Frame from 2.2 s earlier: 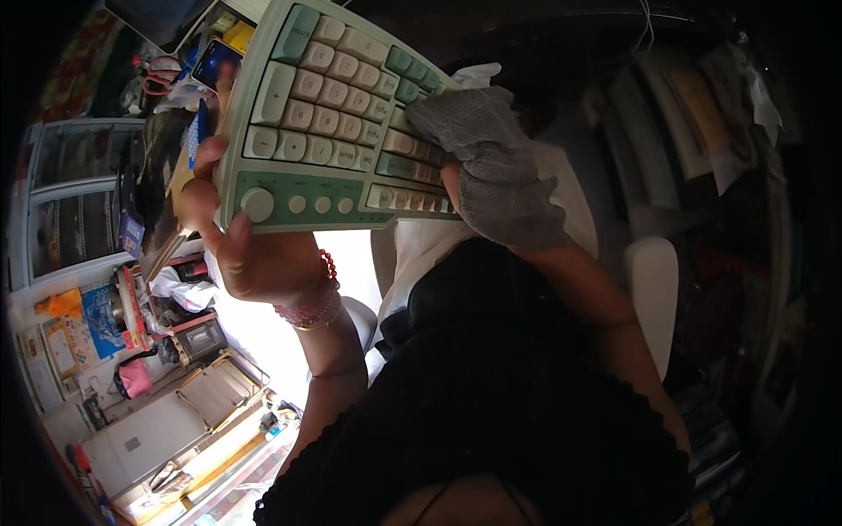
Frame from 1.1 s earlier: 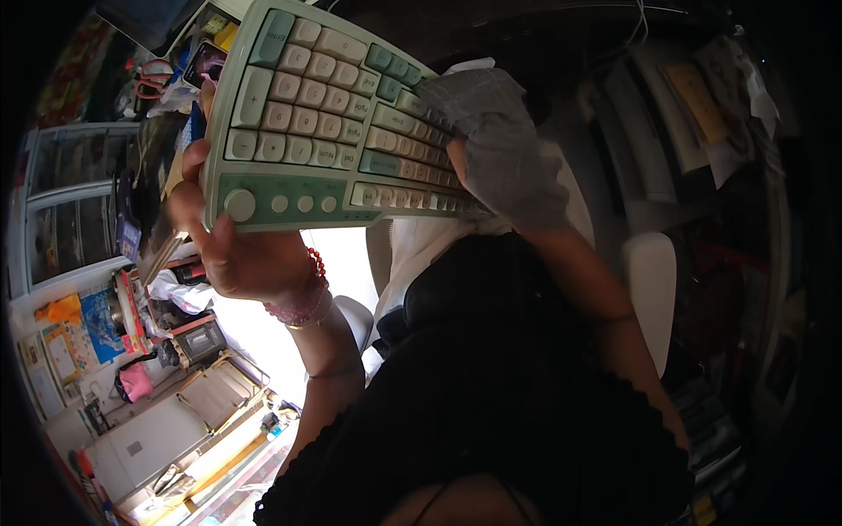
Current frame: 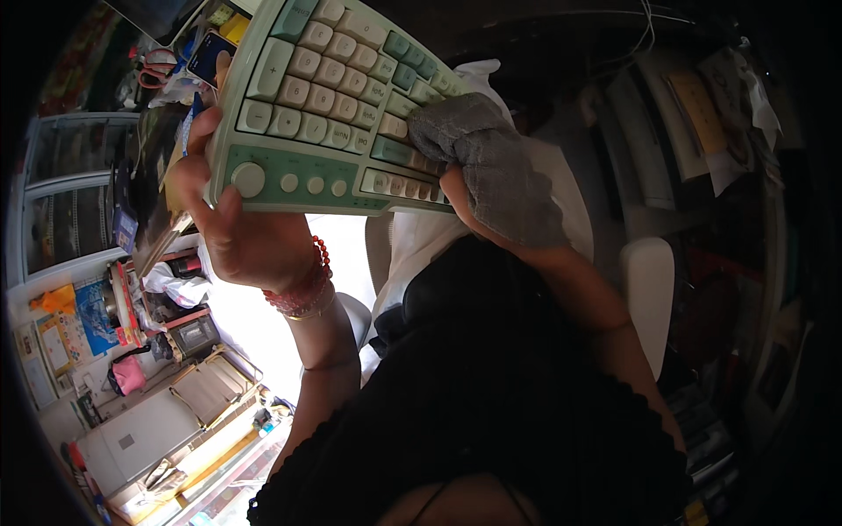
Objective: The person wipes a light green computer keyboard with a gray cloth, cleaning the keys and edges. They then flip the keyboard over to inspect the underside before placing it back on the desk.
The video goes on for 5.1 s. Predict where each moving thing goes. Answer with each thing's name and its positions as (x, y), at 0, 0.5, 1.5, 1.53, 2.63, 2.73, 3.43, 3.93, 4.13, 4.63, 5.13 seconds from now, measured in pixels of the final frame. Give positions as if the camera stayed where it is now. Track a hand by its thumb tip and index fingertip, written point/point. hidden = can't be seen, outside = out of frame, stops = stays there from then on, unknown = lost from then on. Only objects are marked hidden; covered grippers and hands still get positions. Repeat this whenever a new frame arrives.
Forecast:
light green keyboard: (374, 112) (375, 103) (369, 96) (369, 96) (454, 123) (475, 148) (459, 178) (474, 146) (473, 150) (471, 110) (396, 131)
gray cloth: (489, 164) (486, 168) (499, 180) (503, 184) (697, 151) (704, 154) (598, 115) (634, 121) (606, 131) (661, 54) (548, 83)
left hand: (225, 199)/(198, 145) (233, 175)/(212, 130) (245, 113)/(214, 88) (256, 107)/(215, 85) (228, 244)/(230, 200) (244, 242)/(249, 198) (432, 186)/(392, 155) (478, 106)/(419, 82) (472, 109)/(416, 90) (465, 78)/(393, 48) (376, 2)/outside
right hand: (449, 169)/(442, 134) (424, 178)/(422, 134) (448, 185)/(453, 153) (452, 185)/(456, 153) (679, 132)/(653, 97) (684, 135)/(654, 96) (563, 147)/(552, 77) (557, 89)/(570, 62) (545, 99)/(558, 67) (569, 48)/outside (473, 54)/(465, 2)

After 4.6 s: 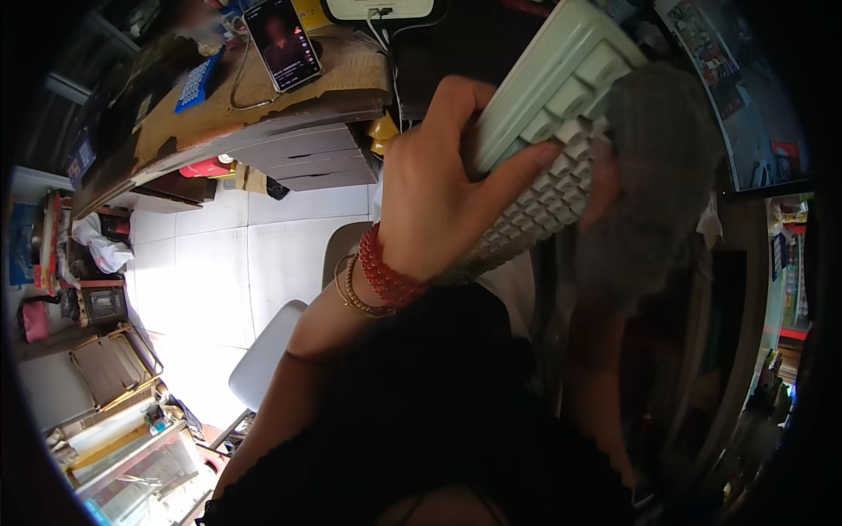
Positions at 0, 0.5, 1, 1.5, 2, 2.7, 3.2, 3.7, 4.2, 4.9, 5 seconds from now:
light green keyboard: (537, 178) (482, 170) (493, 165) (495, 169) (493, 168) (485, 164) (530, 112) (542, 113) (538, 108) (501, 117) (502, 117)
gray cloth: (654, 178) (575, 174) (552, 190) (541, 205) (535, 211) (548, 178) (510, 206) (524, 214) (527, 209) (519, 212) (520, 217)
left hand: (543, 155)/(499, 110) (524, 80)/(516, 20) (503, 61)/(514, 34) (495, 65)/(506, 38) (486, 71)/(499, 41) (479, 58)/(506, 33) (482, 65)/(514, 41) (495, 66)/(519, 43) (496, 61)/(509, 31) (488, 54)/(504, 19) (480, 45)/(497, 21)
right hand: (599, 158)/(616, 128) (529, 135)/(547, 99) (495, 160)/(512, 122) (491, 164)/(509, 128) (490, 169)/(509, 132) (487, 161)/(505, 119) (457, 196)/(469, 157) (476, 176)/(485, 127) (477, 169)/(480, 120) (476, 169)/(475, 123) (475, 174)/(474, 128)

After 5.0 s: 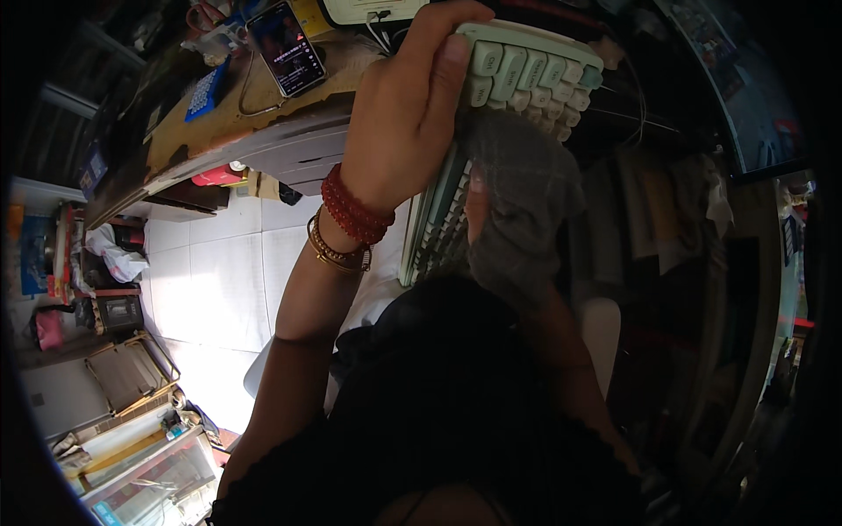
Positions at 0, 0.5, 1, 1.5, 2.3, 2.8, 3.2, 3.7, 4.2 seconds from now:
light green keyboard: (497, 105) (517, 89) (532, 85) (511, 109) (530, 90) (528, 100) (518, 112) (516, 109) (497, 123)
gray cloth: (524, 204) (519, 196) (525, 195) (518, 211) (524, 198) (524, 203) (522, 211) (525, 208) (512, 219)
left hand: (468, 37)/(485, 14) (477, 36)/(490, 18) (482, 41)/(493, 17) (471, 35)/(488, 16) (476, 44)/(490, 22) (474, 45)/(487, 19) (489, 80)/(489, 17) (481, 94)/(481, 17) (470, 91)/(467, 19)
right hand: (477, 164)/(474, 120) (474, 163)/(473, 118) (479, 155)/(488, 109) (467, 175)/(479, 128) (476, 179)/(485, 123) (470, 186)/(484, 133) (463, 201)/(479, 149) (452, 210)/(474, 157) (460, 208)/(473, 161)

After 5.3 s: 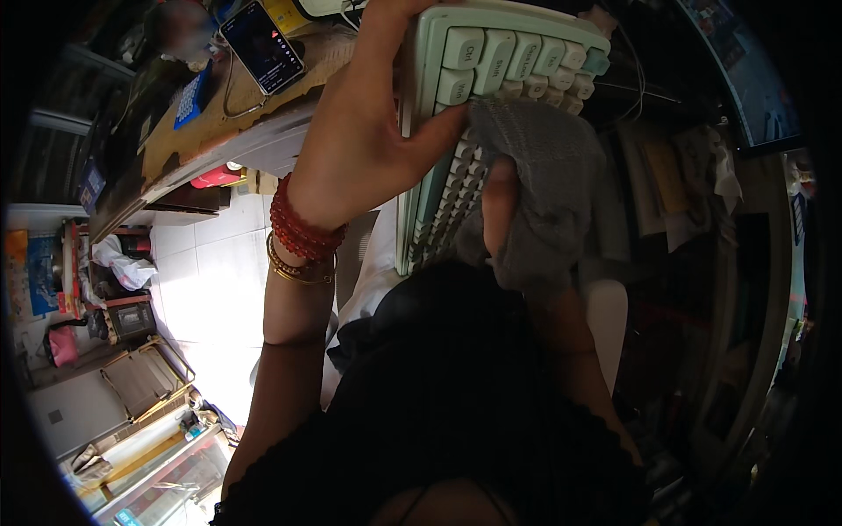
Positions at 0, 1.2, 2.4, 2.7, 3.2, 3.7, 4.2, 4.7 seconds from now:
light green keyboard: (467, 138) (495, 146) (531, 159) (558, 172) (555, 169) (529, 204) (552, 100) (547, 133)
gray cloth: (542, 187) (608, 155) (641, 171) (675, 176) (636, 160) (593, 158) (638, 123) (654, 119)
left hand: (460, 113)/outside (504, 86)/outside (540, 194)/(532, 89) (545, 198)/(540, 97) (566, 191)/(536, 120) (547, 176)/(528, 91) (552, 143)/(521, 72) (526, 192)/(511, 113)
right hand: (497, 161)/(505, 114) (566, 125)/(587, 71) (632, 163)/(657, 105) (637, 173)/(660, 114) (604, 157)/(621, 92) (579, 149)/(591, 81) (593, 101)/(598, 43) (614, 105)/(611, 45)

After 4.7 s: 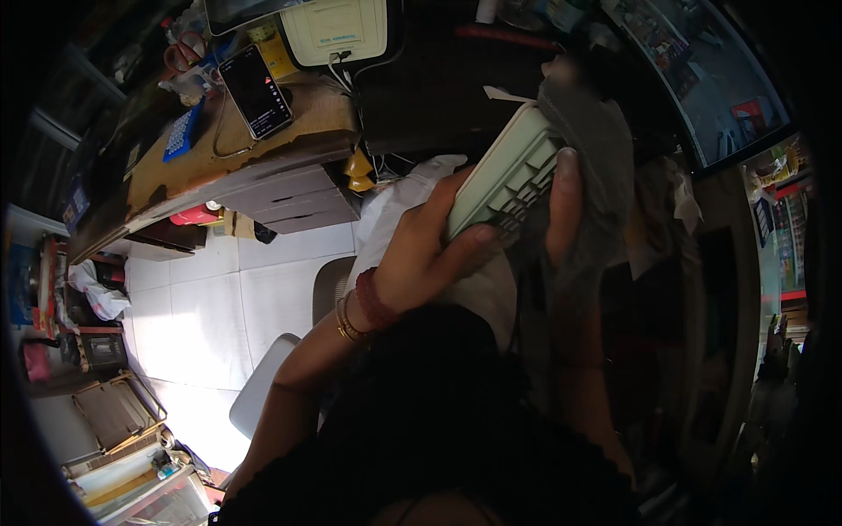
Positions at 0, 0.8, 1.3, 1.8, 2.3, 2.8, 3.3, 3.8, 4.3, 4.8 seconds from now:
light green keyboard: (507, 184) (501, 219) (424, 232) (420, 220) (433, 200) (425, 202) (480, 142) (415, 211) (415, 212) (407, 206)
gray cloth: (595, 164) (624, 170) (507, 201) (506, 170) (501, 159) (487, 170) (447, 200) (503, 163) (504, 162) (476, 174)
left hand: (490, 234)/(477, 167) (466, 273)/(453, 231) (413, 258)/(410, 221) (412, 238)/(411, 213) (404, 242)/(402, 216) (396, 242)/(395, 217) (403, 234)/(390, 178) (401, 239)/(389, 177) (404, 235)/(381, 168) (396, 232)/(370, 162)
right hand: (561, 157)/(560, 106) (557, 139)/(565, 103) (453, 205)/(463, 190) (467, 161)/(470, 154) (454, 148)/(464, 142) (446, 170)/(447, 156) (407, 214)/(410, 203) (459, 151)/(464, 146) (459, 151)/(463, 142) (436, 170)/(436, 156)

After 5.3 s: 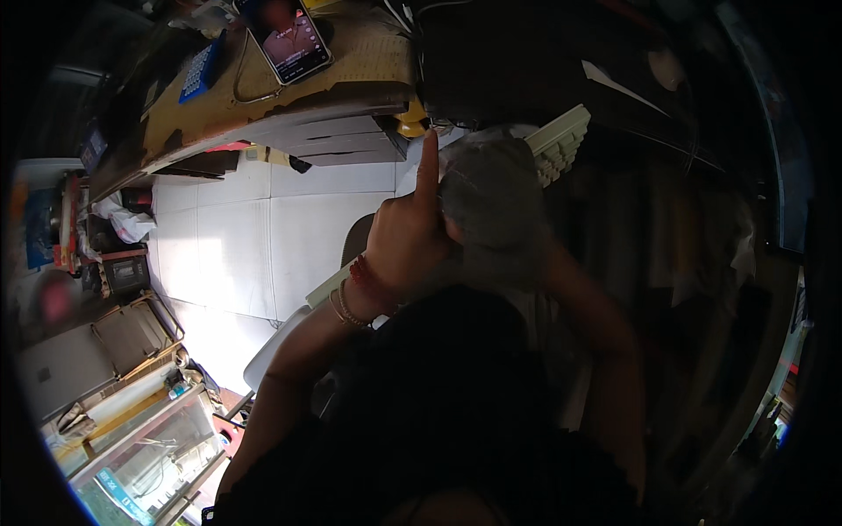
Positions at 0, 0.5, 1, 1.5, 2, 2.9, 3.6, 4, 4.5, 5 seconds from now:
light green keyboard: (553, 145) (470, 204) (479, 203) (444, 227) (514, 193) (430, 247) (425, 251) (406, 262) (510, 187) (444, 203)
gray cloth: (493, 204) (551, 165) (605, 150) (519, 194) (420, 269) (511, 200) (567, 185) (480, 231) (437, 239) (659, 215)
left hand: (448, 217)/(423, 128) (453, 217)/(427, 138) (466, 217)/(439, 136) (412, 261)/(397, 188) (376, 293)/(366, 253) (373, 306)/(324, 251) (376, 300)/(295, 245) (377, 289)/(293, 236) (351, 274)/(282, 215) (333, 236)/(306, 189)
right hand: (457, 222)/(458, 198) (502, 154)/(503, 138) (576, 117)/(574, 111) (467, 188)/(467, 182) (387, 299)/(385, 279) (467, 191)/(472, 188) (522, 147)/(524, 138) (435, 216)/(436, 206) (401, 239)/(386, 224) (679, 178)/(671, 169)

